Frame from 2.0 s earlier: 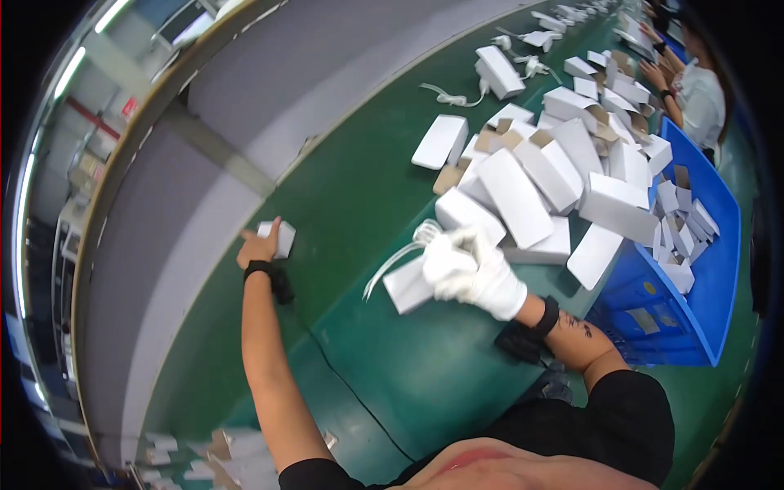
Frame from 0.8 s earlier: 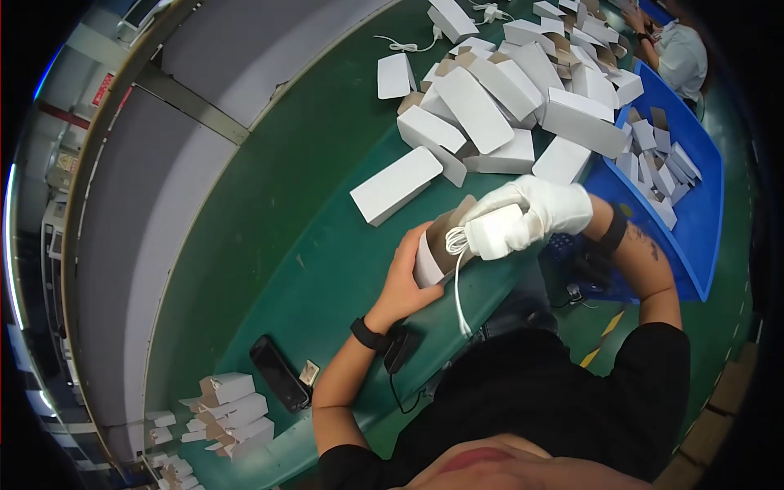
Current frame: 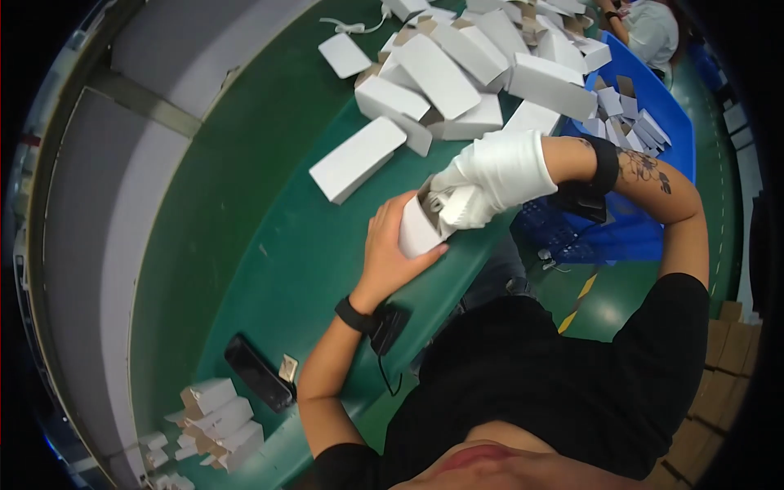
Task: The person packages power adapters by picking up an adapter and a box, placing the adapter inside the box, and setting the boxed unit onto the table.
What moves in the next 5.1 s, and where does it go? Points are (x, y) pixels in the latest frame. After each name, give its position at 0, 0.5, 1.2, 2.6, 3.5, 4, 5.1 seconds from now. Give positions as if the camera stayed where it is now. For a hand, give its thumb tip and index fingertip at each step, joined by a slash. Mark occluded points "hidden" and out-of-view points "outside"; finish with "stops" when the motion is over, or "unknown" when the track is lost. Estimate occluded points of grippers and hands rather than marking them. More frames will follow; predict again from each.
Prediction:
small white cardboard box: (423, 224) (417, 230) hidden (215, 183) (185, 243) stops
white power adapter with cord: (456, 206) (440, 210) (457, 181) (211, 184) hidden hidden hidden
small white cardboard box: (345, 55) (345, 55) (345, 55) (345, 55) hidden hidden (298, 153)
white power adapter with cord: hidden hidden hidden hidden (289, 35) (374, 122) (424, 165)
right hand: (479, 219)/(452, 196) (462, 214)/(448, 195) (464, 192)/(458, 196) (346, 35)/(354, 31) (272, 87)/(267, 78) (353, 161)/(342, 102) (453, 123)/(374, 177)

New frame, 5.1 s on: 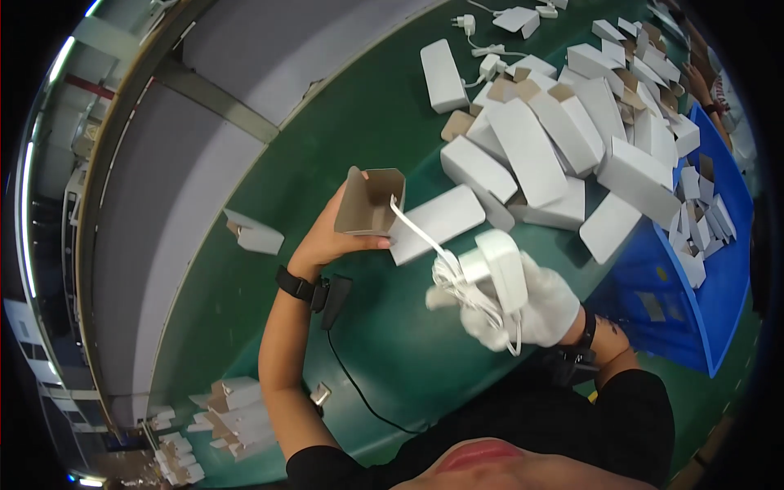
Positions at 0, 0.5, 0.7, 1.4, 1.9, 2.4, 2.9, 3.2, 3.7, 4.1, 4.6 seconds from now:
small white cardboard box: (371, 203) (459, 311) (469, 309) (293, 192) (279, 216) stops
white power adapter with cord: (497, 269) (474, 318) (473, 302) (290, 185) (281, 194) (269, 207) stops
small white cardboard box: (443, 76) (443, 76) (443, 76) (443, 76) (443, 76) (443, 76) (443, 76) (420, 116) (399, 141) (433, 260) (466, 271)
white power adapter with cord: (490, 66) (490, 66) (490, 66) (461, 30) (446, 14) (398, 85) (420, 194) (486, 142) (527, 155) (464, 266) (470, 277)
left hand: (390, 242)/(380, 176) (474, 354)/(470, 284) (486, 351)/(477, 281) (301, 187)/(274, 173) (254, 180)/(225, 173) (338, 129)/(372, 123) (372, 134)/(404, 119) (417, 103)/(417, 92) (409, 163)/(395, 120) (451, 310)/(445, 233) (487, 309)/(471, 242)
right hand: (538, 243)/(444, 268) (489, 348)/(488, 318) (494, 321)/(491, 304) (441, 71)/(457, 69) (440, 21)/(447, 14) (418, 74)/(382, 78) (420, 208)/(413, 176) (477, 162)/(462, 129) (555, 158)/(491, 134) (467, 281)/(459, 251) (492, 277)/(495, 266)

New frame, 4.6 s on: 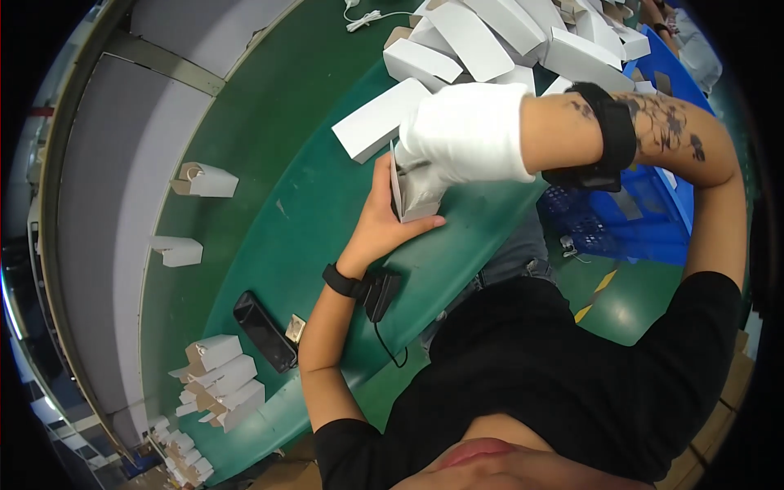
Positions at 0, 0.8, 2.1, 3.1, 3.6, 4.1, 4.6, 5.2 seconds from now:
small white cardboard box: (415, 190) (242, 134) (207, 164) stops
white power adapter with cord: (419, 184) (237, 126) (207, 149) (207, 149) (207, 149) hidden hidden hidden
small white cardboard box: outside outside outside outside outside outside (362, 34) (325, 45)
white power adapter with cord: outside outside outside outside (433, 124) (459, 63) (496, 56) (524, 58)
left hand: (448, 222)/(414, 149) (257, 127)/(226, 124) (349, 83)/(352, 102) (289, 50)/(344, 23) (398, 52)/(425, 62) outside/(449, 9) (344, 57)/(341, 19) (334, 65)/(316, 40)
right hand: (446, 178)/(446, 167) (491, 101)/(449, 48) (339, 9)/(348, 8) (282, 33)/(276, 3) (451, 133)/(431, 84) (449, 60)/(456, 31) (473, 76)/(482, 20) (523, 93)/(513, 19)

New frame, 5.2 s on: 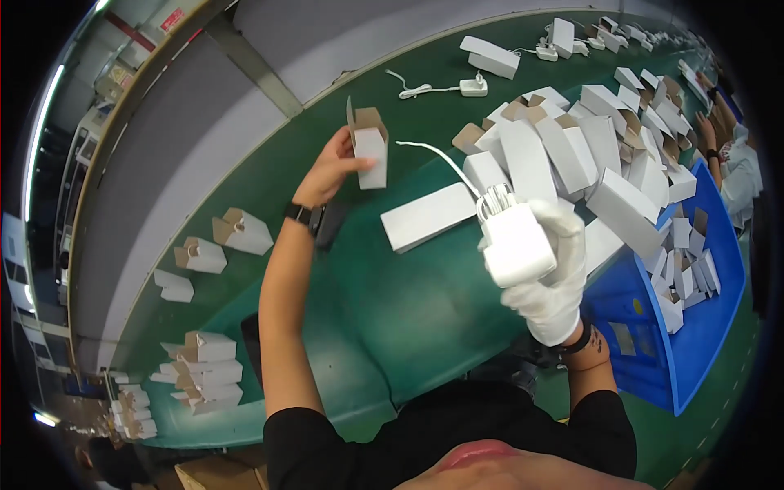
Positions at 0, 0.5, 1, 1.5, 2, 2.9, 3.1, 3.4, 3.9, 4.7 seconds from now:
small white cardboard box: (369, 147) (401, 279) (413, 283) (316, 168) (311, 175) stops
white power adapter with cord: (517, 243) (418, 290) (424, 284) (312, 161) (306, 162) hidden hidden hidden hidden hidden
small white cardboard box: (429, 216) (429, 216) (429, 216) (429, 216) (429, 216) (429, 216) (429, 216) (454, 194) (464, 230) (478, 235)
white power adapter with cord: (473, 87) (473, 87) (473, 87) (458, 107) (392, 65) (477, 239) (509, 230) (572, 254) (519, 260) (484, 234)
left hand: (374, 167)/(366, 129) (404, 322)/(413, 250) (423, 313)/(421, 253) (325, 168)/(309, 151) (382, 150)/(422, 157) (452, 183)/(483, 182) (475, 202)/(473, 170) (459, 228)/(450, 179) (471, 268)/(482, 209) (486, 262)/(484, 207)
right hand: (493, 289)/(520, 199) (437, 304)/(424, 267) (431, 295)/(425, 287) (457, 108)/(463, 98) (388, 97)/(395, 75) (462, 272)/(474, 214) (492, 257)/(497, 215) (590, 271)/(537, 227) (559, 247)/(491, 258) (488, 239)/(481, 232)

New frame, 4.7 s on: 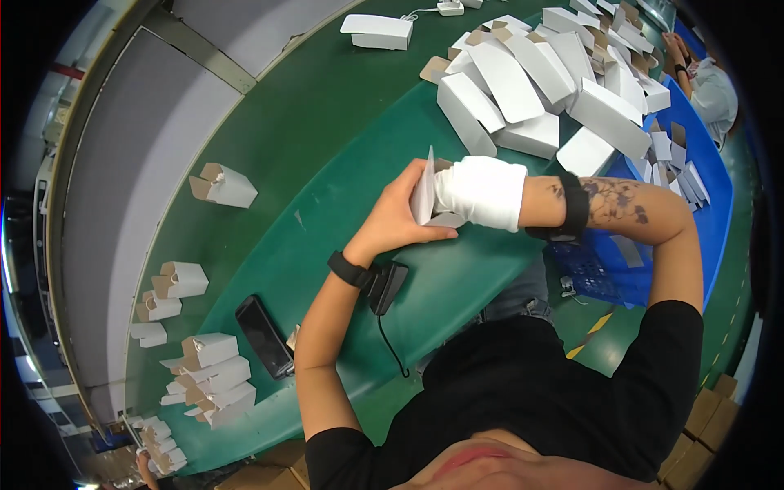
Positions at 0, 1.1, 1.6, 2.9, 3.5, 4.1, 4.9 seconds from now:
small white cardboard box: (436, 196) (287, 116) stops
white power adapter with cord: (443, 194) (290, 96) (290, 96) (290, 96) hidden hidden hidden
small white cardboard box: (377, 32) (377, 32) (377, 32) (384, 41) (440, 146) (462, 145) (483, 170)
white power adapter with cord: (451, 7) outside (454, 97) (491, 103) (486, 143) (513, 123) (496, 171)
left hand: (453, 226)/(436, 161) (317, 85)/(269, 61) (316, 47)/(362, 40) (402, 45)/(360, 32) (449, 169)/(446, 117) (483, 169)/(469, 123) (494, 196)/(493, 140)
right hand: (450, 198)/(439, 191) outside (473, 109)/(476, 87) (481, 114)/(492, 75) (500, 139)/(477, 122) (535, 137)/(520, 112) (505, 187)/(501, 167)

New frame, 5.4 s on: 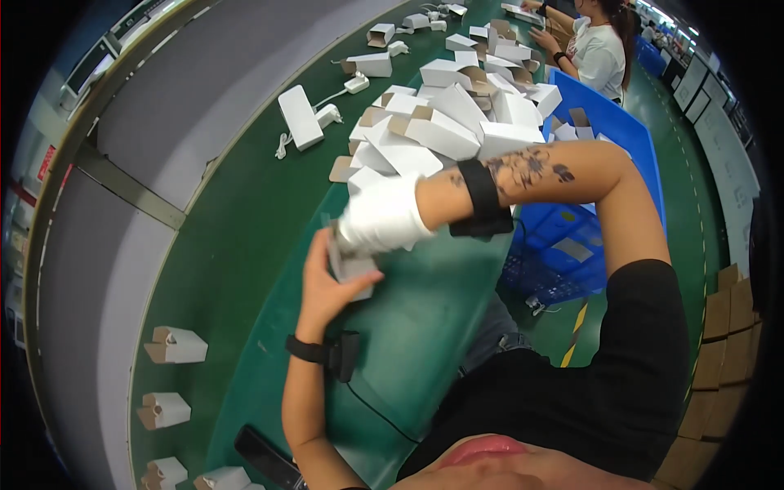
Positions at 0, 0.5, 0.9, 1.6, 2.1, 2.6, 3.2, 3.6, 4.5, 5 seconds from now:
small white cardboard box: (353, 263) (238, 249) (233, 257) (211, 288) stops
white power adapter with cord: (345, 243) (235, 241) (228, 247) (216, 262) (205, 277) stops
small white cardboard box: (300, 118) (300, 118) (300, 118) (300, 118) (300, 118) (300, 118) (303, 133) (295, 159) (380, 245) (250, 216)
white power adapter with cord: (327, 115) (328, 119) (318, 147) (309, 33) (397, 174) (425, 213) (401, 160) (405, 163) (388, 237) (245, 209)
left hand: (380, 279)/(346, 229) (248, 245)/(224, 231) (239, 246)/(212, 233) (220, 224)/(211, 209) (293, 203)/(326, 191) (286, 214)/(312, 198) (319, 137)/(292, 133) (310, 162)/(292, 154) (408, 269)/(380, 220) (274, 213)/(242, 203)
right hand: (370, 254)/(368, 247) (349, 122)/(334, 127) (340, 146)/(325, 146) (296, 18)/(289, 16) (407, 172)/(376, 173) (447, 215)/(386, 218) (382, 219)/(377, 177) (398, 225)/(388, 171) (394, 239)/(388, 237) (292, 131)/(294, 123)

